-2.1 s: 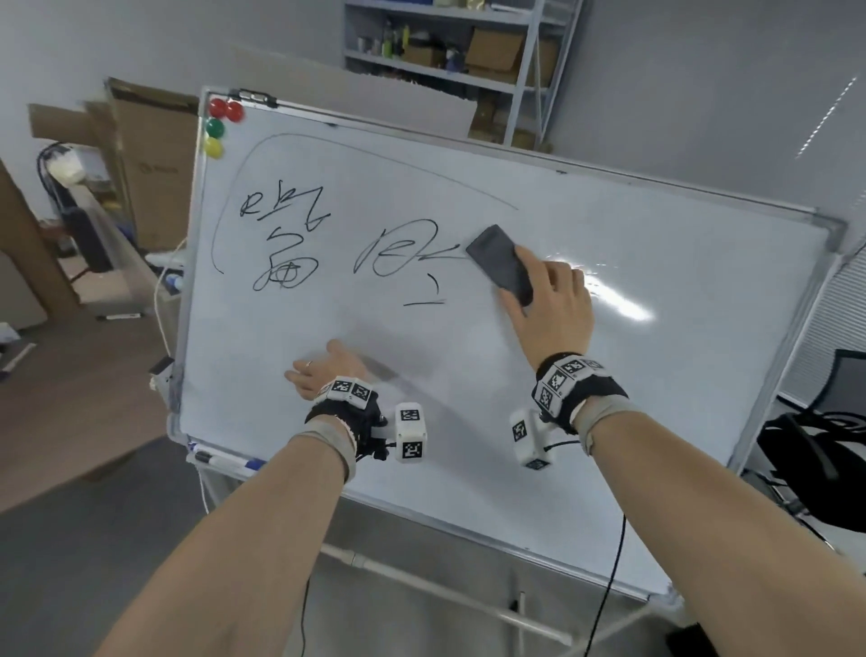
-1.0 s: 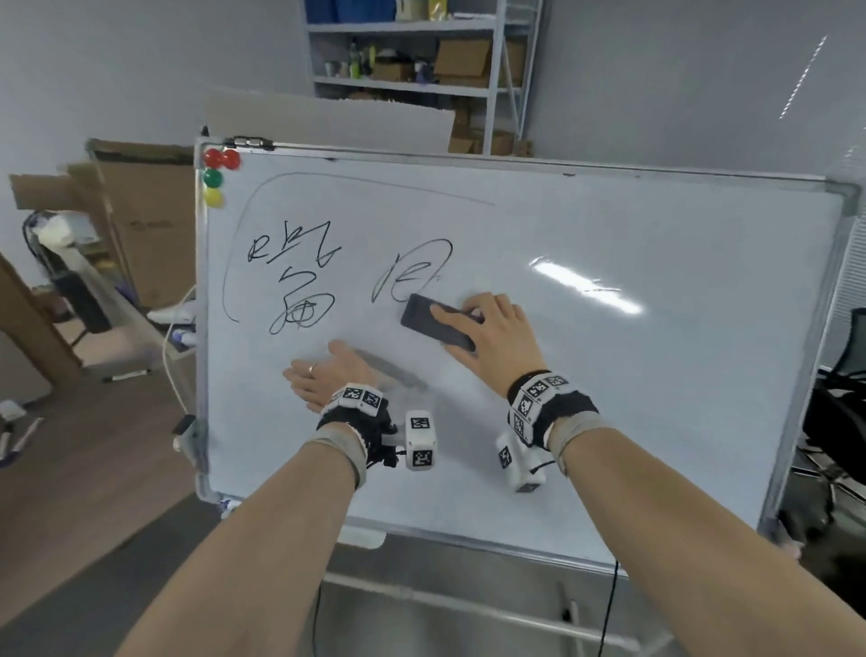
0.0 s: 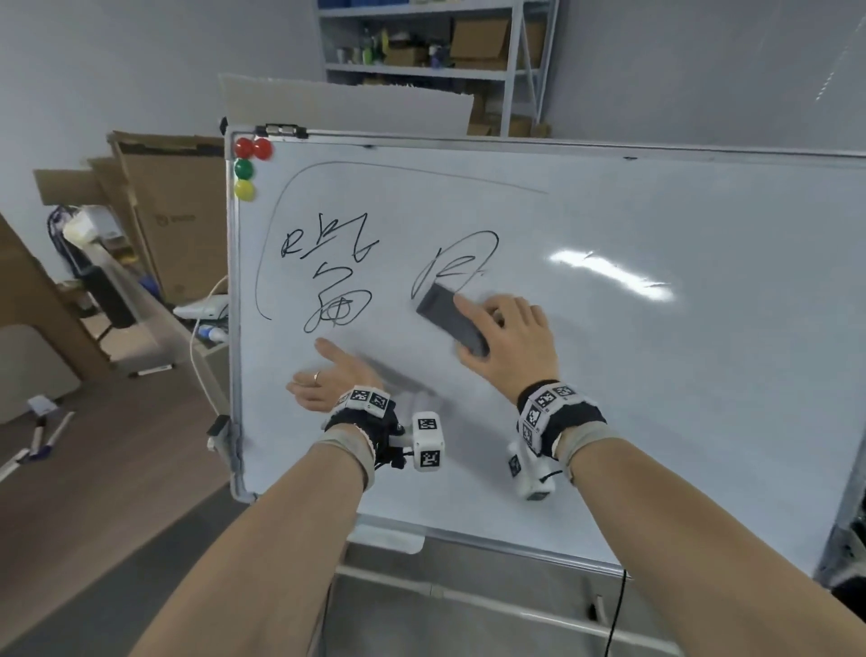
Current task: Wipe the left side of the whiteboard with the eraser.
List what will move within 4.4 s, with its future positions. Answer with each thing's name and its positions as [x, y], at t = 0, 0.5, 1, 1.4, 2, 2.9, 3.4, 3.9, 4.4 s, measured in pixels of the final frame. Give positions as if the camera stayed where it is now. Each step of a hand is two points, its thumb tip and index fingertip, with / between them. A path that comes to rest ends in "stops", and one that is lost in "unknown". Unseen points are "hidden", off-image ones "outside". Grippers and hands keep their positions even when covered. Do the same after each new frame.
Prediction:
dark gray whiteboard eraser: [453, 318] [426, 294] [402, 306] [420, 295] [462, 210] [515, 222] [349, 219] [462, 190] [436, 183]
left hand: [318, 342]/[295, 380] [320, 341]/[294, 368] [300, 344]/[270, 372] [303, 346]/[273, 374] [293, 345]/[267, 380] [284, 341]/[253, 368] [212, 317]/[183, 328] [220, 266]/[234, 290] [223, 267]/[246, 283]
right hand: [462, 342]/[463, 300] [440, 313]/[436, 269] [418, 323]/[404, 280] [433, 310]/[425, 265] [466, 240]/[483, 194] [504, 251]/[538, 209] [359, 244]/[369, 197] [451, 220]/[478, 174] [423, 212]/[446, 166]

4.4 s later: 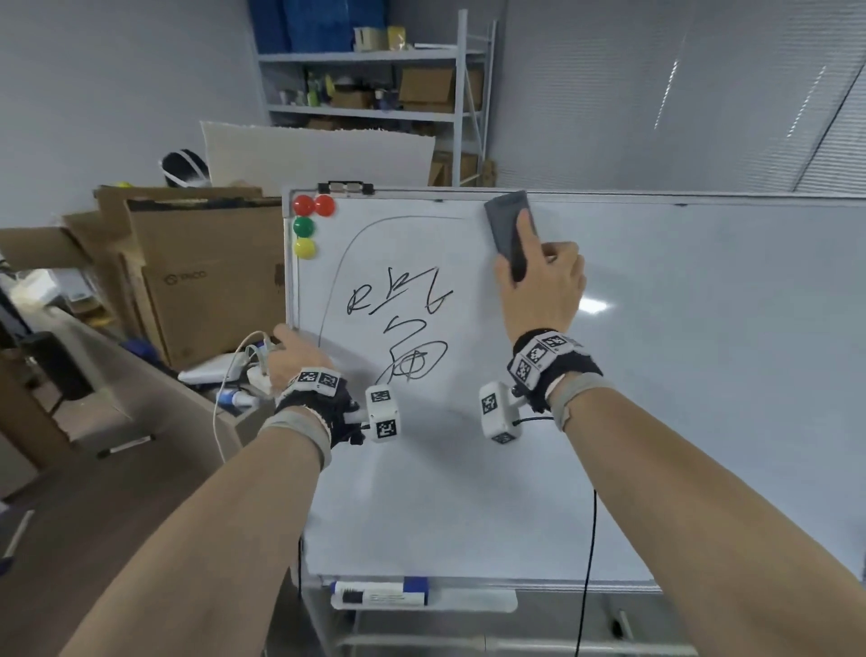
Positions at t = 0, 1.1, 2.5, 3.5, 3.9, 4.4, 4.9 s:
dark gray whiteboard eraser: [513, 233] [333, 298] [327, 316] [430, 297] [455, 307] [466, 322] [382, 330]
left hand: [282, 328]/[298, 342] [247, 334]/[307, 351] [279, 395]/[303, 416] [278, 410]/[299, 425] [279, 408]/[304, 423] [278, 412]/[307, 425] [281, 418]/[298, 430]
right hand: [500, 261]/[524, 217] [346, 318]/[338, 275] [342, 340]/[332, 298] [430, 321]/[443, 283] [454, 334]/[468, 296] [464, 351]/[474, 314] [400, 354]/[394, 313]

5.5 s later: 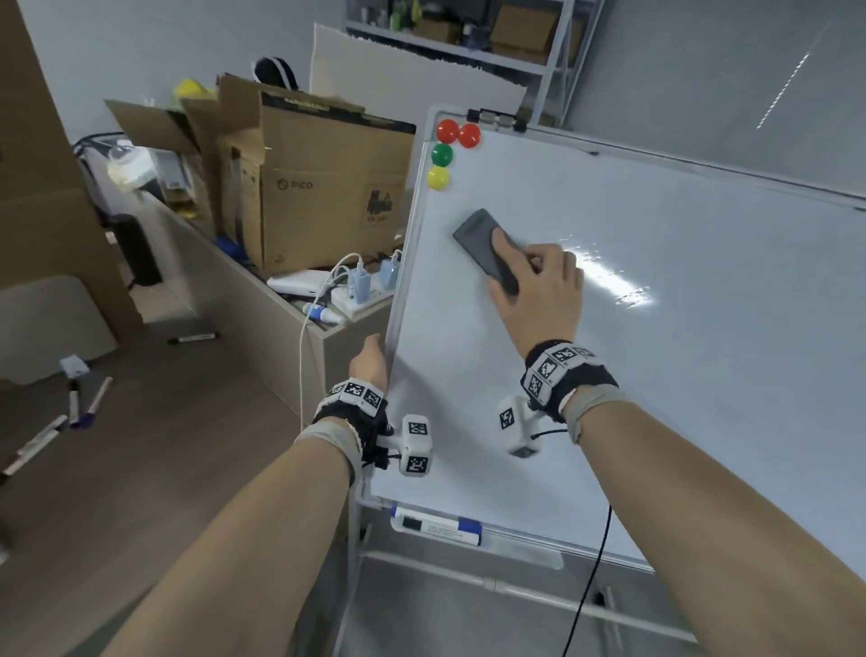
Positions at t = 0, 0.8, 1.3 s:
dark gray whiteboard eraser: [487, 249] [527, 437] [518, 544]
left hand: [378, 338]/[384, 343] [396, 396]/[361, 389] [402, 509]/[374, 520]
right hand: [493, 284]/[498, 240] [538, 459]/[531, 418] [533, 554]/[520, 522]

